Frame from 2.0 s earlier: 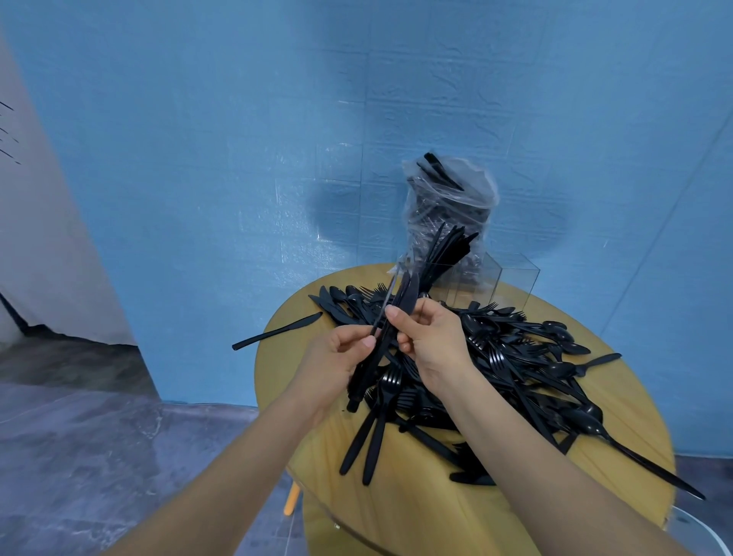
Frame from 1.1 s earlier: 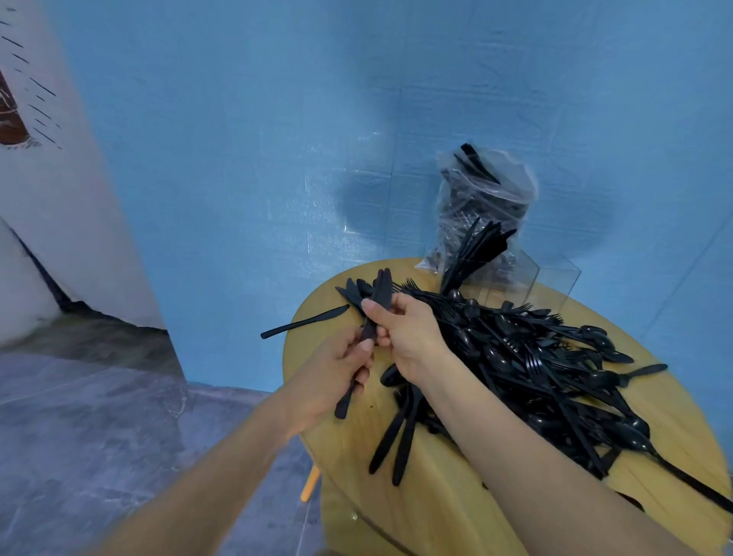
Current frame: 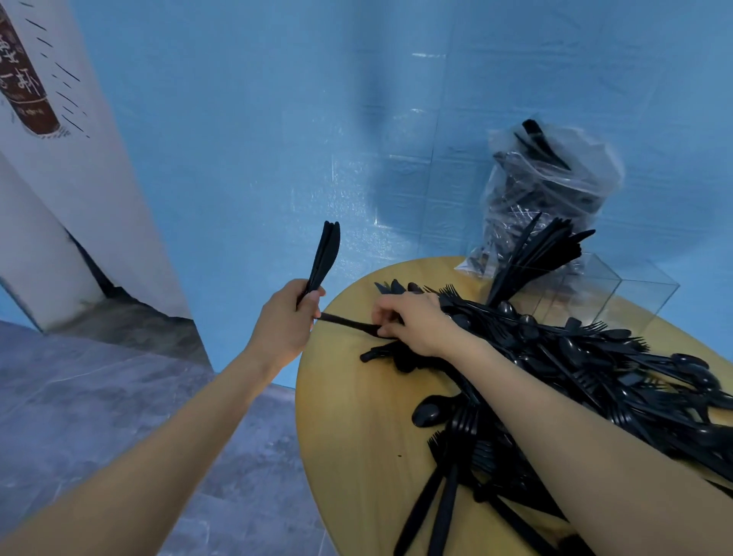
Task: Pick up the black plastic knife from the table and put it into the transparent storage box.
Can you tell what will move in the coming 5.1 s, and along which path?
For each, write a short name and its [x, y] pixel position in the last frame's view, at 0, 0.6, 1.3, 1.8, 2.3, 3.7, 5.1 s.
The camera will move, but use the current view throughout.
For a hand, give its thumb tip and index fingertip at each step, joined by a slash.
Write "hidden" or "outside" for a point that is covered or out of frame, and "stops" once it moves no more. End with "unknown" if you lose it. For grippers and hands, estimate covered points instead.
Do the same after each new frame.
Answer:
bunch of black plastic knives: [314, 284] [346, 331] [380, 376] [343, 348] [352, 344] [367, 331] [508, 309]
black plastic knife: [366, 328] [379, 357] [396, 365] hidden hidden hidden hidden
pair of black plastic knives: hidden hidden [414, 378] [414, 378] [424, 381] [490, 313] [510, 314]
left hand: [310, 287]/[323, 291] [352, 330]/[357, 344] [384, 366]/[401, 387] [344, 340]/[362, 354] [352, 337]/[373, 347] [367, 325]/[385, 334] [522, 301]/[533, 323]
right hand: [379, 327]/[377, 328] [405, 350]/[395, 352] [425, 335]/[430, 329] [407, 339]/[419, 331] [431, 349]/[430, 335] [491, 301]/[484, 291] [631, 262]/[668, 260]

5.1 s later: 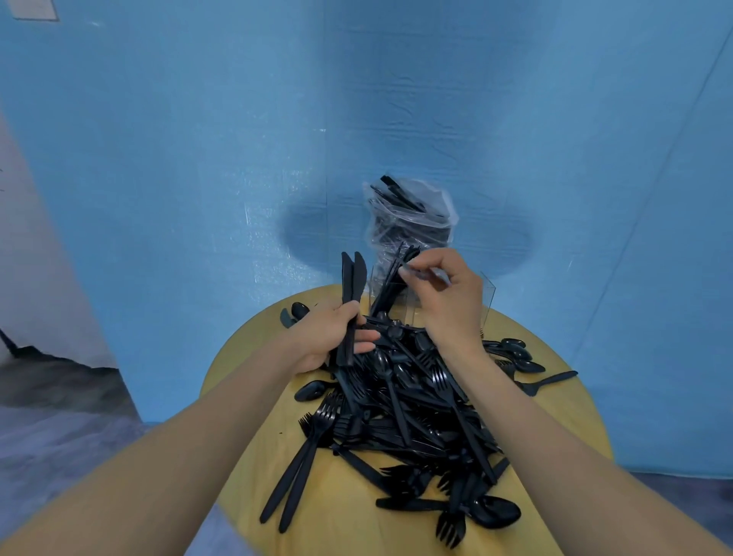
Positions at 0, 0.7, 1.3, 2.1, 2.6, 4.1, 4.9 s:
bunch of black plastic knives: [349, 310] [367, 282] [388, 276] [395, 273] [390, 281] hidden hidden
bunch of black plastic knives: hidden hidden hidden hidden hidden [311, 317] [328, 302]
left hand: [359, 303]/[365, 317] [370, 275]/[386, 288] [395, 274]/[404, 285] [375, 280]/[379, 272] [358, 282]/[359, 270] [273, 335]/[276, 335] [318, 318]/[323, 317]
right hand: [405, 269]/[410, 265] [381, 286]/[377, 278] [392, 246]/[398, 229] [406, 237]/[409, 227] [393, 244]/[393, 233] [303, 314]/[306, 313] [328, 297]/[331, 305]

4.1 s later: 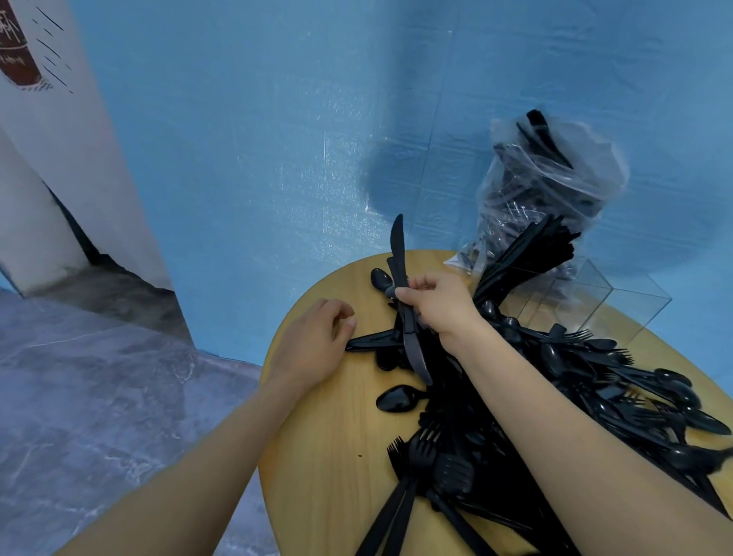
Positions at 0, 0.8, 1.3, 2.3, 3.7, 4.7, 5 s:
bunch of black plastic knives: [404, 298] [448, 292] [478, 312] [419, 331] [344, 362] [349, 365] [351, 368]
black plastic knife: hidden hidden hidden hidden [426, 353] [370, 371] [356, 369]
left hand: [352, 312]/[353, 310] [429, 311]/[436, 310] [446, 310]/[466, 310] [417, 310]/[432, 305] [342, 345]/[361, 335] [350, 346]/[372, 347] [347, 345]/[368, 353]
right hand: [393, 292]/[399, 291] [447, 283]/[454, 297] [468, 305]/[460, 314] [419, 344]/[406, 365] [422, 355]/[447, 370] [373, 343]/[374, 363] [358, 343]/[361, 354]

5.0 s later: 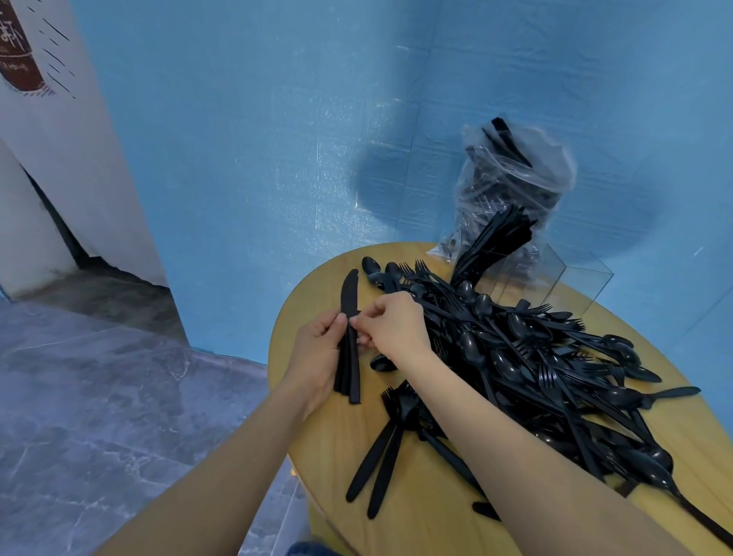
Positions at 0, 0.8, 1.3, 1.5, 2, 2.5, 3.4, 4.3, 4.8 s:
bunch of black plastic knives: [348, 336] [346, 339] [346, 339] [347, 334] [403, 275] [431, 289] [511, 225] [487, 247] hidden
pair of black plastic knives: hidden [411, 316] [410, 294] [424, 273] [422, 304] [440, 290] hidden hidden hidden
left hand: [344, 316]/[363, 323] [347, 319]/[362, 312] [349, 320]/[364, 314] [350, 314]/[364, 310] [403, 255]/[427, 257] [432, 268]/[457, 270] [476, 222]/[488, 219] [459, 264]/[469, 240] [359, 307]/[357, 294]
right hand: [353, 315]/[357, 323] [409, 315]/[412, 313] [393, 299]/[408, 301] [408, 270]/[415, 270] [402, 284]/[417, 294] [438, 258]/[444, 240] [530, 204]/[537, 204] [512, 224]/[512, 212] [420, 299]/[424, 291]

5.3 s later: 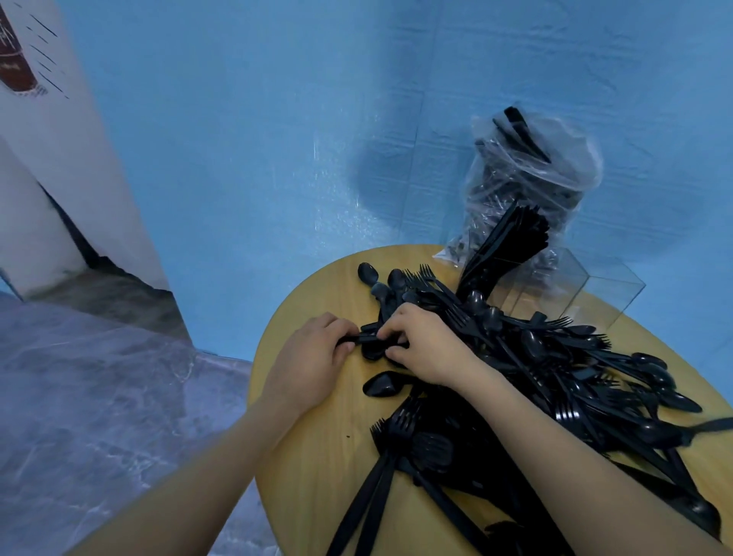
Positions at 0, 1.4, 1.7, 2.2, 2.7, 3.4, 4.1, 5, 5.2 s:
pair of black plastic utensils: [389, 338] [442, 293] [433, 297] [424, 304] [421, 311] [399, 367] hidden hidden hidden
black plastic knife: hidden hidden [366, 351] [346, 363] [340, 351] [311, 299] [324, 293] [331, 293] [332, 293]
pair of black plastic knives: hidden hidden hidden hidden hidden hidden hidden [409, 307] [415, 289]
left hand: [351, 334]/[360, 326] [370, 342]/[381, 319] [345, 345]/[368, 340] [325, 359]/[342, 348] [333, 348]/[336, 359] [307, 296]/[313, 303] [322, 290]/[327, 298] [327, 292]/[332, 298] [329, 292]/[333, 299]
right hand: [383, 348]/[373, 334] [437, 298]/[435, 302] [430, 299]/[431, 306] [422, 307]/[422, 311] [419, 312]/[421, 298] [397, 292]/[390, 289] [389, 303]/[381, 289] [386, 304]/[389, 300] [388, 289]/[393, 282]

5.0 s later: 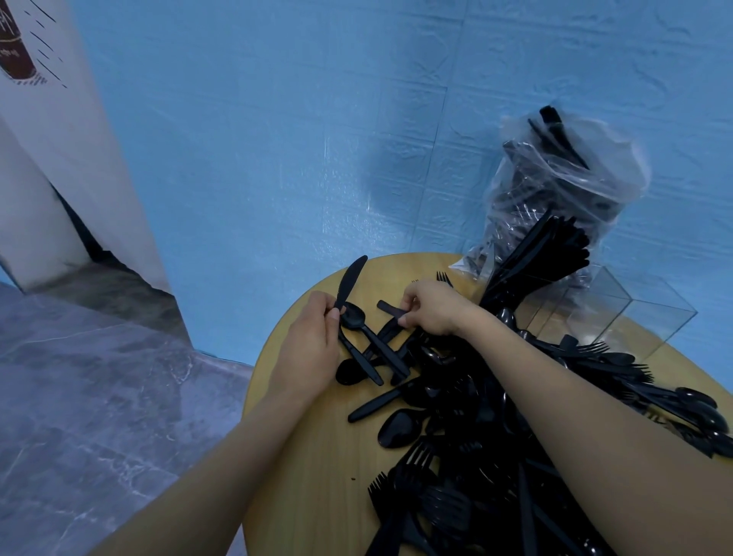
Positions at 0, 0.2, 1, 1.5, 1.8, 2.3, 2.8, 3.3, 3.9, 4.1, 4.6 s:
black plastic knife: [338, 307] [339, 308] [356, 307] [465, 312] [476, 317] [492, 338] [494, 314] [469, 346] [434, 369] [421, 342] [337, 313]
pair of black plastic knives: [424, 324] [432, 305] [502, 288] [535, 323] [603, 346] [541, 379] [545, 390] [485, 373] [434, 369] [421, 342] [337, 313]
left hand: [334, 306]/[339, 313] [336, 306]/[340, 314] [352, 305]/[357, 313] [494, 340]/[479, 348] [495, 345]/[472, 360] [521, 376]/[503, 390] [506, 315]/[527, 334] [478, 326]/[510, 364] [452, 325]/[489, 379] [428, 339]/[442, 350] [338, 309]/[356, 310]
right hand: [398, 320]/[401, 316] [401, 304]/[408, 297] [511, 251]/[521, 242] [541, 277]/[559, 275] [593, 287]/[609, 308] [534, 369]/[526, 361] [523, 330]/[534, 352] [503, 304]/[522, 313] [463, 294]/[484, 271] [448, 291]/[470, 275] [450, 319]/[441, 302]

